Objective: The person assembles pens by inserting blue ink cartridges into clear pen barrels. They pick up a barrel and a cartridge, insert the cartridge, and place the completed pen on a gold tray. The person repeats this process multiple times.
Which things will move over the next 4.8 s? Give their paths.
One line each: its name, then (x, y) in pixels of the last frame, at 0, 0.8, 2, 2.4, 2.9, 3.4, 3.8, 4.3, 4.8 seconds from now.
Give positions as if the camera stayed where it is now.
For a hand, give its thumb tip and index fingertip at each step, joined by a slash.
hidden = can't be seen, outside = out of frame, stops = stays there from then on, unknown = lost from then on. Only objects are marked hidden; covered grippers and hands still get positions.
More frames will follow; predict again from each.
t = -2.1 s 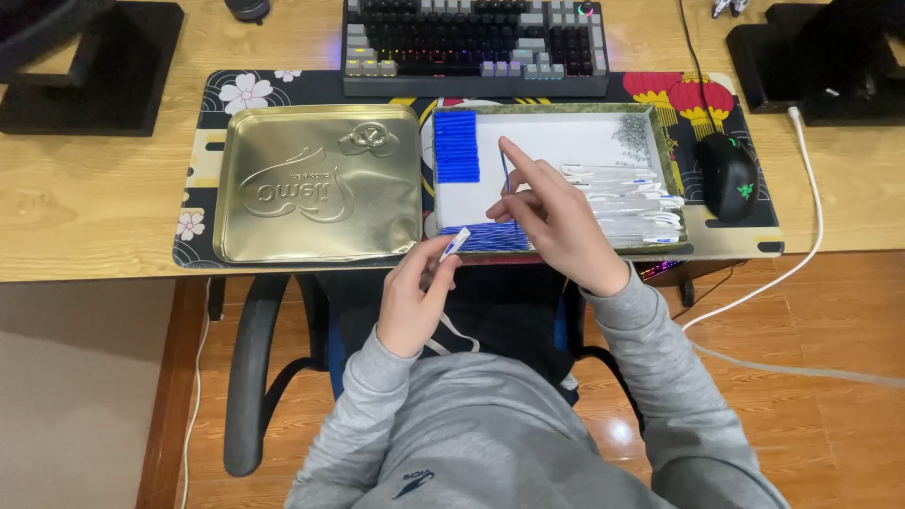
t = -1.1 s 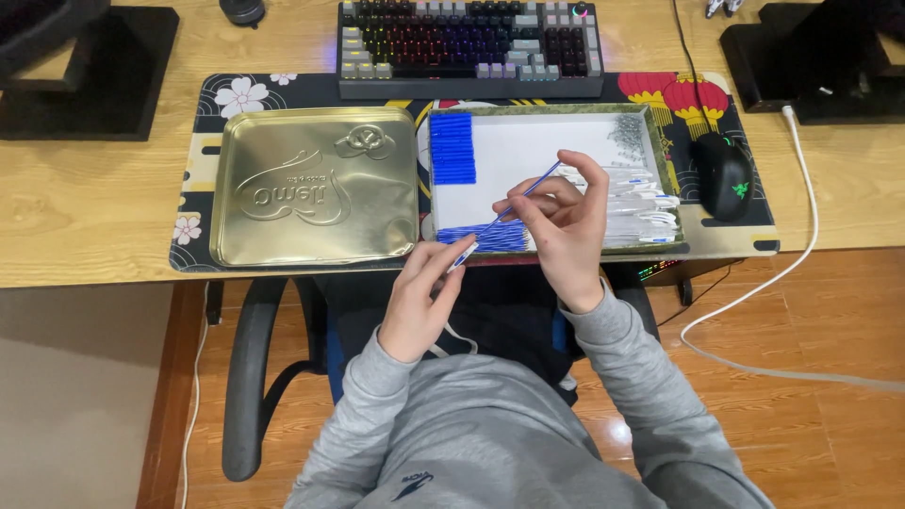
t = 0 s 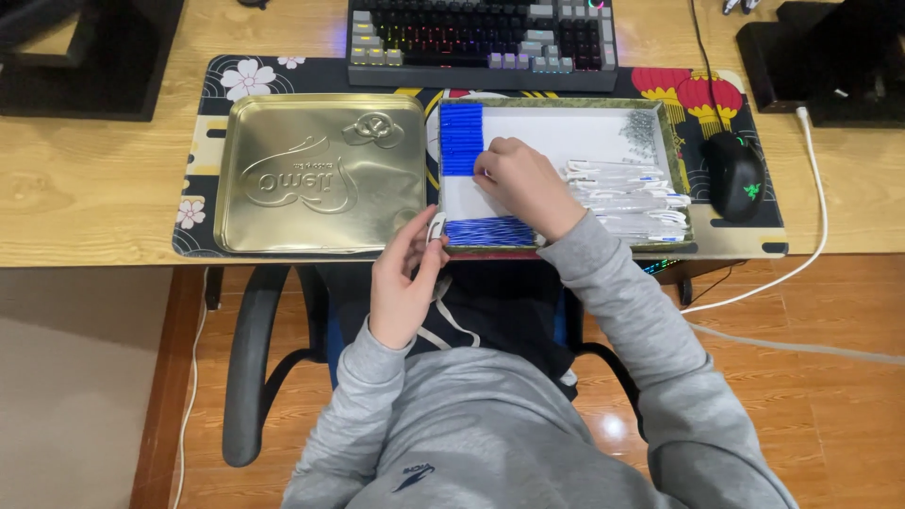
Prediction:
clear pen barrel with white clip: (434, 230) (449, 237) (451, 265) (453, 265) (460, 265) (469, 263) (499, 278) (507, 274) (492, 258)
blue pen plunger: hidden (466, 182) (486, 249) (484, 251) (476, 260) hidden hidden hidden hidden
left hand: (436, 245)/(433, 208) (452, 250)/(449, 215) (471, 260)/(473, 250) (472, 263)/(473, 251) (475, 265)/(474, 251) (486, 280)/(477, 241) (476, 276)/(489, 268) (482, 279)/(496, 267) (473, 269)/(485, 251)
right hand: (481, 178)/(480, 173) (485, 187)/(489, 182) (499, 245)/(486, 239) (493, 255)/(495, 239) (483, 264)/(478, 255) (493, 253)/(493, 242) (526, 282)/(500, 277) (539, 263)/(498, 260) (534, 240)/(497, 221)

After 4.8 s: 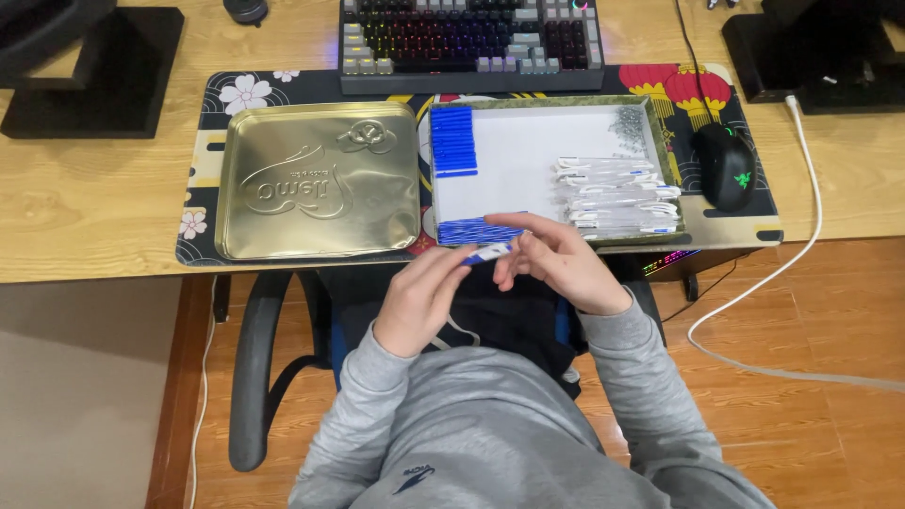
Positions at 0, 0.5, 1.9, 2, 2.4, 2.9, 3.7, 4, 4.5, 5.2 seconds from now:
clear pen barrel with white clip: (484, 254) (301, 162) (233, 155) (234, 152) (235, 150) (236, 147) (238, 139) (238, 136) (248, 165) (248, 165)
clear pen barrel with white clip: hidden hidden hidden hidden hidden (622, 211) (620, 206) (625, 201) (589, 228) (490, 281)
left hand: (465, 267)/(476, 248) (297, 186)/(292, 170) (259, 183)/(240, 165) (259, 182)/(241, 164) (267, 180)/(241, 161) (273, 176)/(243, 159) (277, 168)/(245, 149) (275, 166)/(245, 145) (310, 170)/(297, 142) (491, 281)/(491, 277)
right hand: (523, 235)/(488, 219) (542, 233)/(507, 217) (606, 218)/(607, 195) (606, 219)/(608, 201) (601, 216)/(604, 207) (603, 219)/(604, 209) (607, 213)/(608, 203) (609, 208)/(612, 196) (574, 233)/(572, 226) (599, 107)/(597, 104)

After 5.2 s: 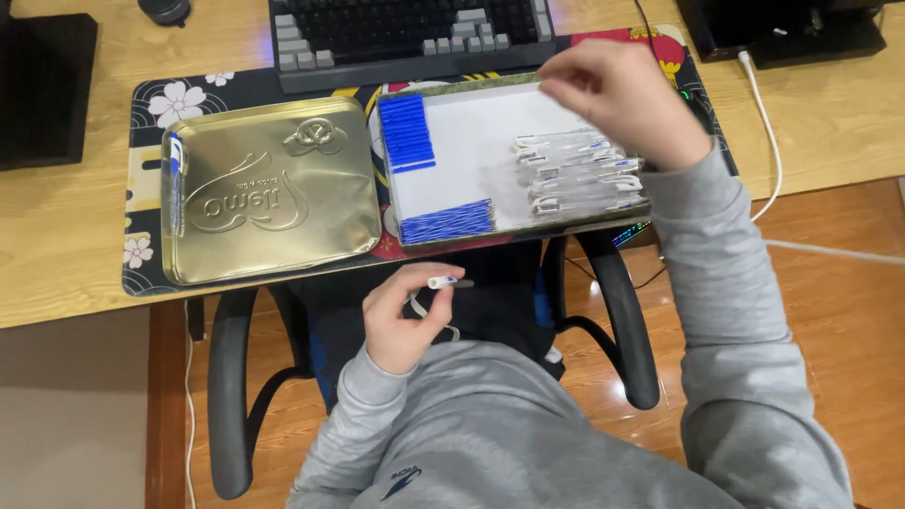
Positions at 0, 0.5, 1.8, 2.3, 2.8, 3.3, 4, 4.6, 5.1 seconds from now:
clear pen barrel with white clip: (447, 283) (478, 283) (450, 274) (447, 275) (441, 266) stops
thin blue ink cartridge: hidden hidden hidden hidden hidden (449, 217) (430, 161) (459, 192) (465, 193)
left hand: (448, 282)/(448, 279) (482, 287)/(480, 281) (462, 275)/(462, 256) (462, 273)/(460, 256) (452, 266)/(452, 255) (454, 268)/(452, 256) (449, 265)/(453, 246) stops
right hand: (542, 87)/(540, 84) (593, 117)/(596, 127) (475, 262)/(475, 262) (473, 266)/(465, 265) (444, 207)/(443, 199) (446, 216)/(449, 215) (447, 174)/(435, 162) (454, 206)/(448, 128) (455, 202)/(475, 133)

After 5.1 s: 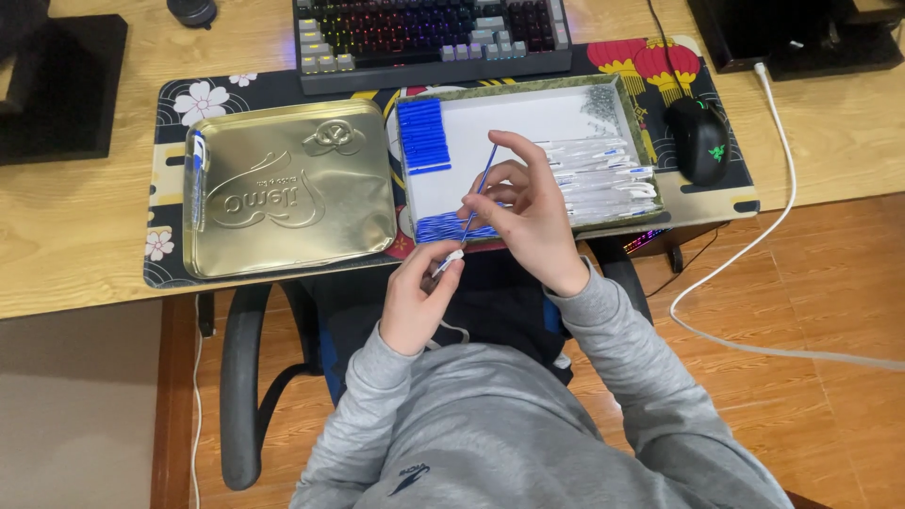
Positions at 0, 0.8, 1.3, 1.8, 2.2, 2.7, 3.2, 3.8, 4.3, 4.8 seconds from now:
clear pen barrel with white clip: (447, 263) (439, 259) (439, 261) (441, 262) (439, 263) (438, 273) (441, 276) (444, 274) (443, 272) (424, 275)
blue pen plunger: (430, 170) (430, 170) (422, 169) (427, 178) (444, 167) (471, 258) (469, 259) (462, 263) hidden hidden
right hand: (469, 200)/(491, 132) (444, 174)/(440, 158) (443, 170)/(444, 168) (445, 169)/(445, 167) (436, 169)/(444, 163) (480, 255)/(471, 246) (483, 254)/(472, 247) (470, 266)/(466, 258) (465, 272)/(456, 265) (463, 278)/(439, 260)

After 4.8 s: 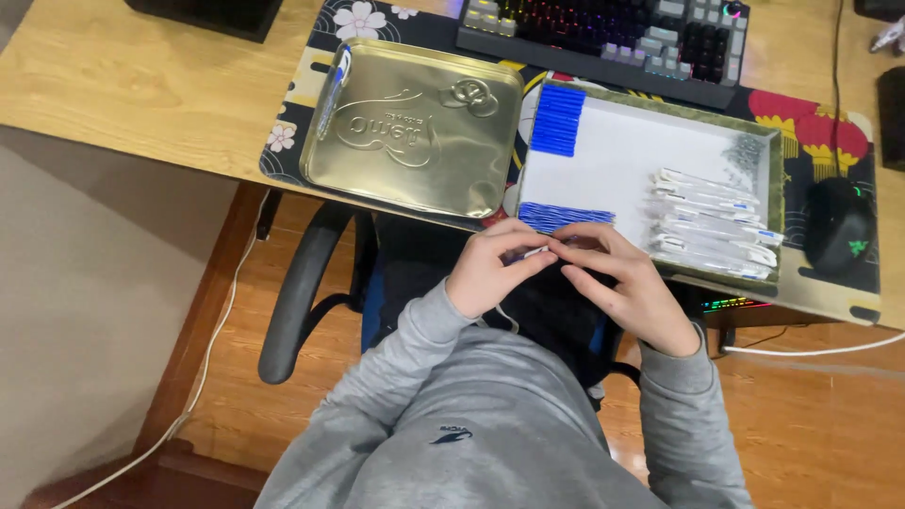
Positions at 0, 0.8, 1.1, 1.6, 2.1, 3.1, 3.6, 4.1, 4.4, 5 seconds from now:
clear pen barrel with white clip: (534, 253) (540, 244) (471, 163) (382, 137) (348, 108) (345, 83) (365, 95) stops
clear pen barrel with white clip: hidden hidden hidden hidden hidden hidden (706, 204) (716, 206) (714, 200) (576, 255)
left hand: (553, 257)/(554, 241) (533, 250)/(540, 237) (424, 176)/(420, 163) (349, 155)/(352, 143) (338, 143)/(339, 136) (344, 117)/(332, 120) (386, 131)/(386, 122) (419, 159)/(422, 149) (427, 164)/(432, 155) (556, 263)/(562, 242)
right hand: (568, 270)/(551, 245) (608, 260)/(587, 235) (610, 261)/(591, 237) (862, 194)/(842, 183) (839, 195)/(880, 178) (736, 188)/(732, 171) (712, 216)/(706, 207) (712, 220)/(710, 200) (718, 212)/(712, 197) (647, 214)/(634, 205)

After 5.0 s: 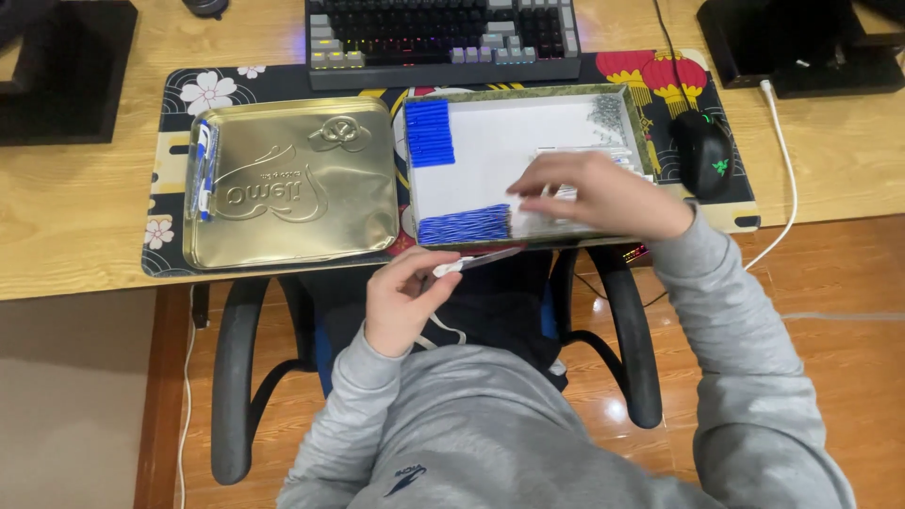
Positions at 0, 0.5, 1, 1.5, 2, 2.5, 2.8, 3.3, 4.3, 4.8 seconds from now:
clear pen barrel with white clip: (474, 262) (445, 282) (447, 284) (448, 283) (443, 276) (444, 271) (450, 279) (443, 274) (446, 275) (438, 267)
small metal spring: hidden hidden hidden hidden hidden (582, 124) (476, 257) hidden hidden hidden
thin blue ink cartridge: hidden hidden hidden hidden hidden hidden hidden hidden (458, 225) (484, 172)
left hand: (458, 274)/(456, 253) (460, 281)/(455, 274) (464, 281)/(460, 275) (466, 282)/(463, 276) (464, 278)/(458, 271) (461, 267)/(465, 256) (471, 276)/(477, 263) (463, 272)/(465, 258) (466, 273)/(471, 259) (458, 266)/(462, 248)
right hand: (521, 205)/(509, 199) (612, 130)/(621, 131) (613, 132)/(622, 132) (615, 129)/(622, 140) (618, 119)/(628, 124) (593, 134)/(585, 125) (491, 250)/(489, 249) (475, 266)/(474, 267) (463, 221)/(463, 218) (484, 179)/(483, 116)

